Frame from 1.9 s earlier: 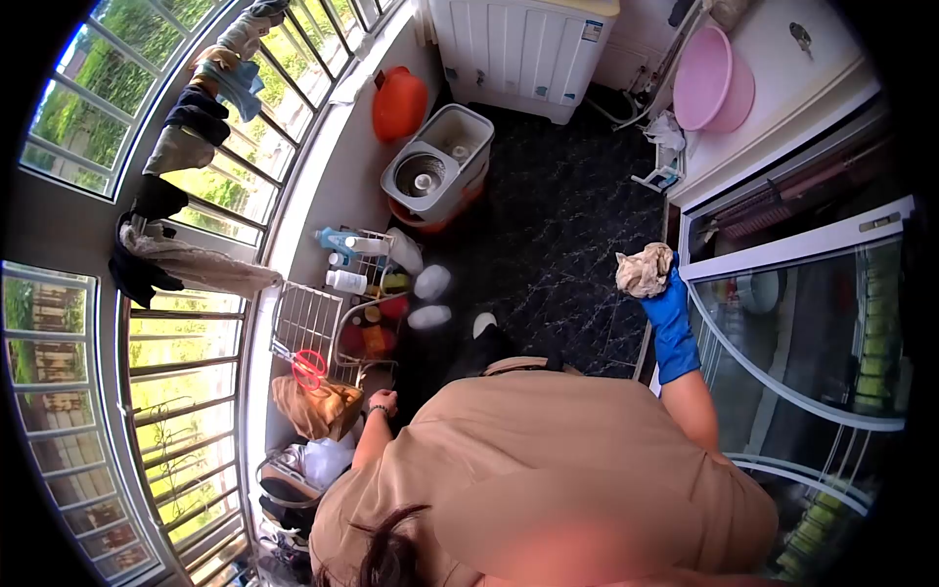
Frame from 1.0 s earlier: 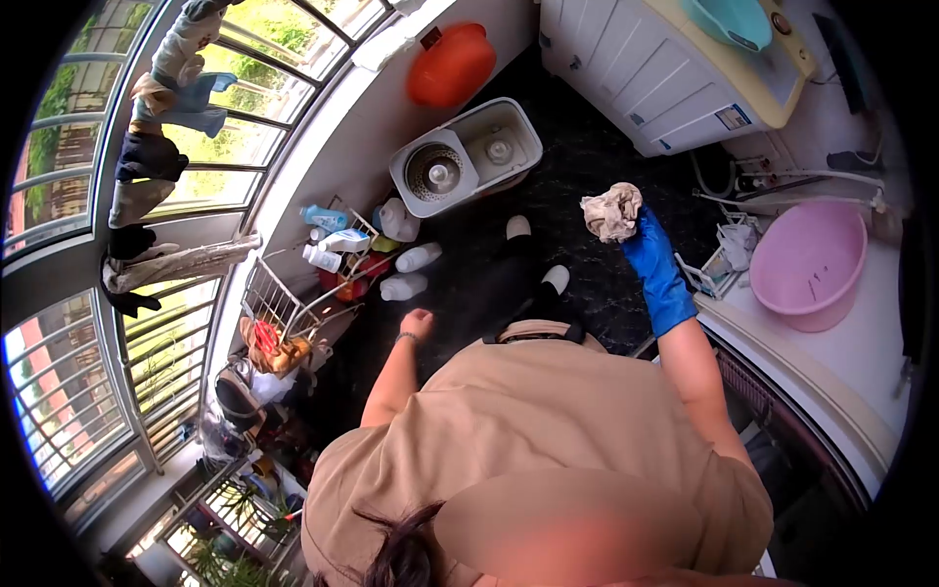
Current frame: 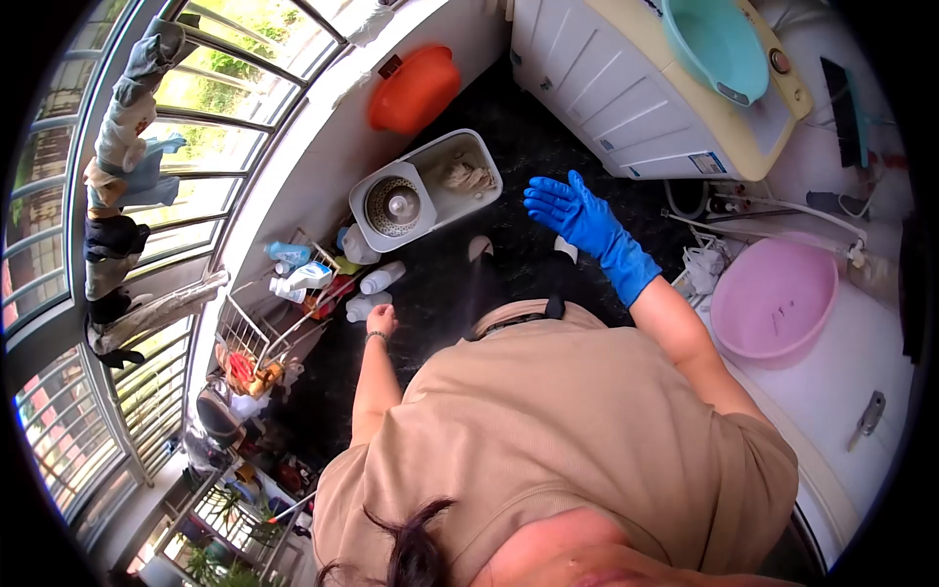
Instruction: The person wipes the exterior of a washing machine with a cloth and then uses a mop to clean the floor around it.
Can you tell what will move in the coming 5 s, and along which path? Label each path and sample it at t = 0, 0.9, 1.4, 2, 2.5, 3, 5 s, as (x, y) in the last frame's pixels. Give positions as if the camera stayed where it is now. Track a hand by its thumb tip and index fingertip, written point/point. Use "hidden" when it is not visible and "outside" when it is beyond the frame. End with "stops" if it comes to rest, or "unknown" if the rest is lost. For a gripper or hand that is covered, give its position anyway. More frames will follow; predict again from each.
grey spin mop bucket: (425, 191) (425, 191) (425, 191) (425, 191) (433, 197) (555, 220) (638, 216)
left hand: (392, 303)/(393, 304) (399, 241)/(395, 242) (422, 312)/(420, 312) (374, 234)/(357, 236) (375, 237)/(371, 236) (487, 252)/(478, 244) (581, 230)/(574, 219)
right hand: (578, 174)/(540, 181) (640, 258)/(640, 259) (572, 202)/(571, 206) (587, 244)/(587, 244) (600, 280)/(597, 282) (721, 236)/(721, 234) (674, 222)/(674, 212)

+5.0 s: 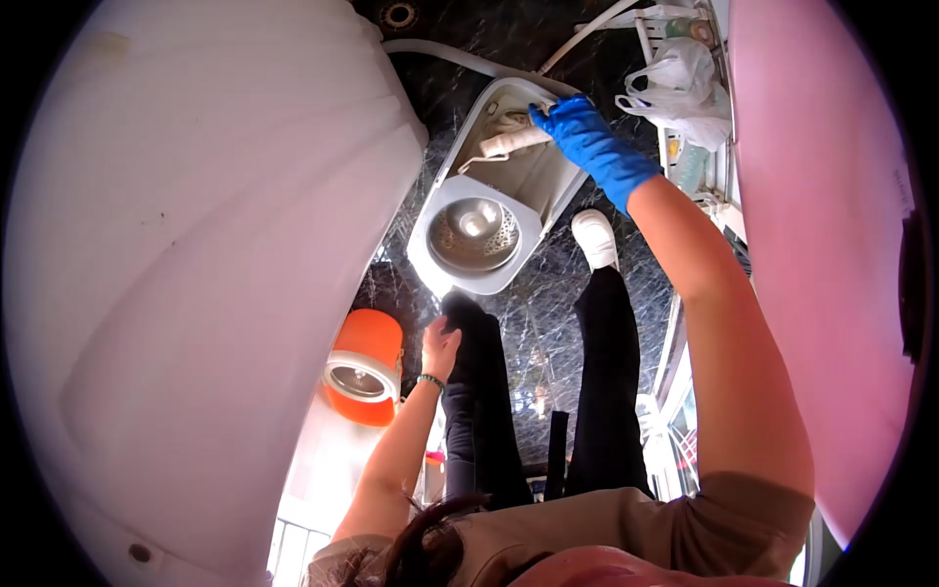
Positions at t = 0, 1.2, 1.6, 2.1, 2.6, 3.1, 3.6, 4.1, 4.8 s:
grey corrugated drain hose: (525, 81) (554, 102) (523, 132) (548, 97) (561, 108) (508, 82) (540, 96) (546, 105) (552, 114)
left hand: (457, 336)/(442, 321) (463, 291)/(456, 282) (461, 283)/(440, 270) (458, 288)/(446, 280) (324, 425)/(312, 416) unknown
right hand: (541, 125)/(522, 112) (555, 172)/(543, 159) (535, 229)/(496, 190) (513, 145)/(516, 144) (536, 180)/(536, 176) (501, 159)/(502, 155) (512, 161)/(514, 159) (515, 161)/(519, 162) (514, 163)/(521, 162)

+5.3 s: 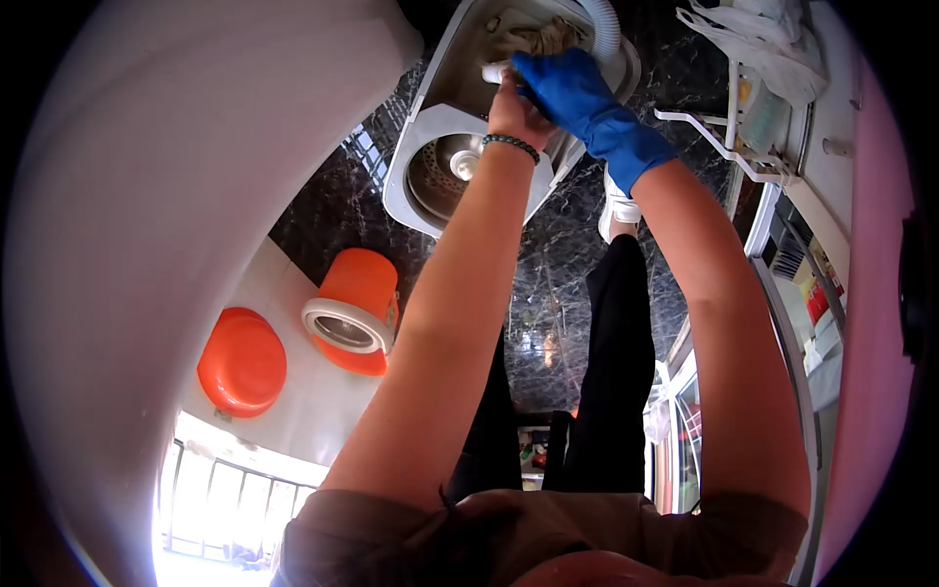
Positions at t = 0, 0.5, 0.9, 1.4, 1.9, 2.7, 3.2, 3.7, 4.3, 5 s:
beige cloth: (536, 38) (536, 38) (536, 38) (536, 38) (536, 38) (536, 31) (506, 12) (509, 55) (508, 63) (489, 62)
grey corrugated drain hose: (603, 29) (594, 42) (596, 42) (600, 40) (600, 40) (616, 38) (618, 31) (623, 35) (609, 28) (611, 43)
left hand: (505, 74)/(538, 77) (530, 73)/(556, 72) (550, 62)/(577, 73) (561, 63)/(583, 69) (549, 64)/(570, 74) (526, 60)/(523, 50) (515, 52)/(511, 53) (532, 85)/(509, 77) (512, 67)/(509, 70) (471, 72)/(476, 50)
right hand: (525, 80)/(520, 60) (630, 67)/(652, 43) (620, 52)/(615, 52) (613, 55)/(619, 43) (614, 67)/(632, 42) (594, 70)/(611, 52) (600, 61)/(608, 43) (600, 54)/(610, 36) (589, 44)/(590, 24) (593, 56)/(594, 40)

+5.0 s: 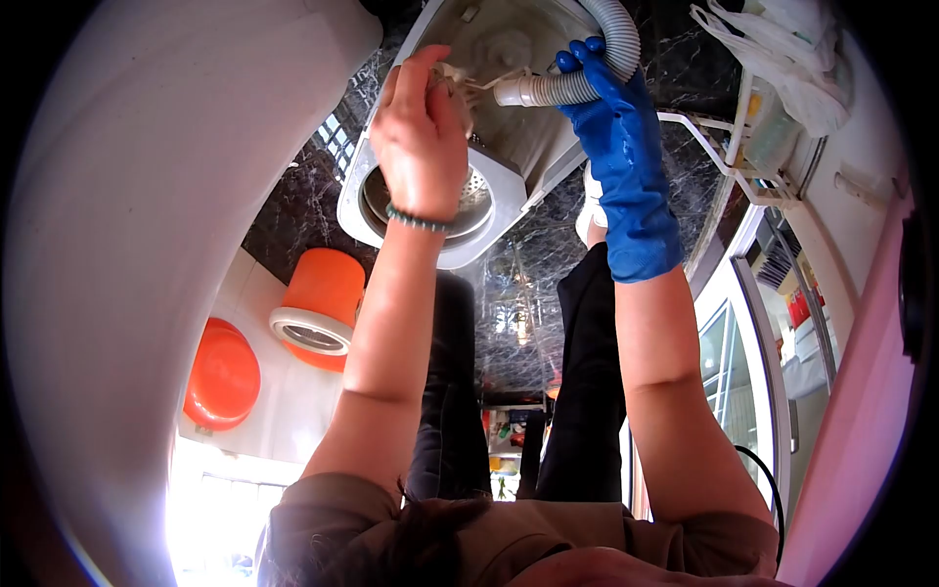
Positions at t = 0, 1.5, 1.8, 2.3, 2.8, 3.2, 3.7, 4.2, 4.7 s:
beige cloth: (456, 91) (478, 37) (471, 40) (433, 56) (441, 60) (461, 62) (452, 91) (429, 80) (435, 84)
grey corrugated drain hose: (618, 51) (617, 58) (597, 45) (585, 40) (594, 42) (585, 43) (473, 48) (514, 42) (560, 54)
left hand: (435, 86)/(441, 57) (478, 41)/(478, 42) (443, 32)/(442, 33) (448, 44)/(441, 57) (462, 65)/(442, 50) (458, 69)/(455, 67) (452, 82)/(459, 72) (443, 73)/(437, 65) (457, 93)/(442, 74)
right hand: (594, 67)/(596, 44) (602, 44)/(604, 27) (577, 46)/(590, 19) (544, 36)/(563, 22) (562, 30)/(563, 25) (555, 43)/(559, 37) (489, 65)/(486, 52) (474, 43)/(507, 11) (525, 56)/(554, 11)

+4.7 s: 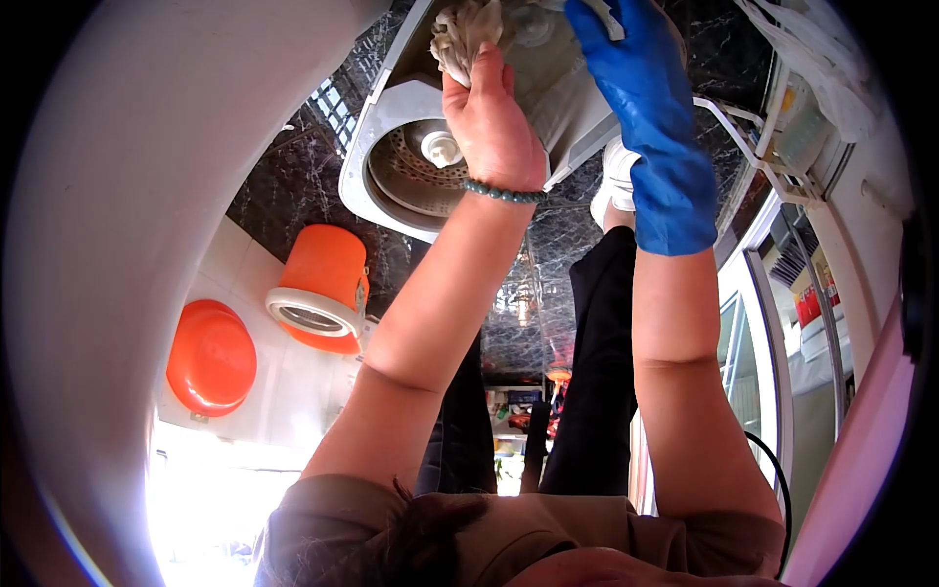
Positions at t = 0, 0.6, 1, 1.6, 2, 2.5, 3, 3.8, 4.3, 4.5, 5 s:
beige cloth: (467, 34) (521, 76) (546, 72) (489, 48) (483, 41) (473, 31) hidden hidden (454, 73) (478, 60) (462, 58)
grey corrugated drain hose: (605, 18) outside outside stops
left hand: (489, 48)/(470, 27) (493, 68)/(492, 53) (500, 27)/(534, 28) (447, 23)/(470, 24) (439, 18)/(456, 6) (469, 18)/(485, 21) (442, 21)/(461, 20) (437, 27)/(454, 17) (455, 13)/(478, 14) (458, 9)/(477, 12) (437, 19)/(456, 16)
right hand: (570, 14)/outside (569, 38)/(542, 26) (499, 63)/(517, 66) outside outside (477, 21)/(487, 23) (449, 27)/(441, 21) (465, 3)/outside (444, 35)/(439, 39) (461, 13)/(465, 10) (449, 13)/(449, 4)

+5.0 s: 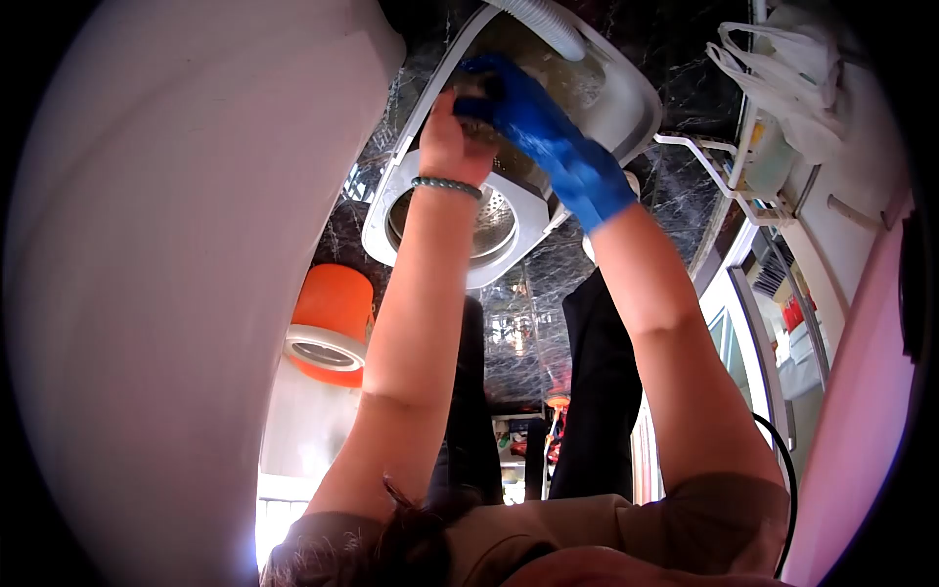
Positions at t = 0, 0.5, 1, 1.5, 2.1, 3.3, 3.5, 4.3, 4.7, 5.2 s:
beige cloth: (477, 125) (538, 118) (533, 185) (521, 257) (516, 151) (547, 362) (500, 506) hidden hidden hidden
left hand: (456, 90)/(472, 85) (563, 153)/(550, 147) (552, 230)/(529, 163) (557, 323)/(553, 289) (502, 190)/(505, 149) (564, 388)/(520, 350) (455, 576)/(436, 536) outside (328, 535)/(327, 515) (326, 462)/(334, 447)
right hand: (466, 84)/(464, 72) (572, 107)/(553, 84) (563, 144)/(562, 101) (533, 302)/(445, 312) (507, 207)/(513, 189) (592, 370)/(559, 293) (660, 456)/(668, 368) unknown

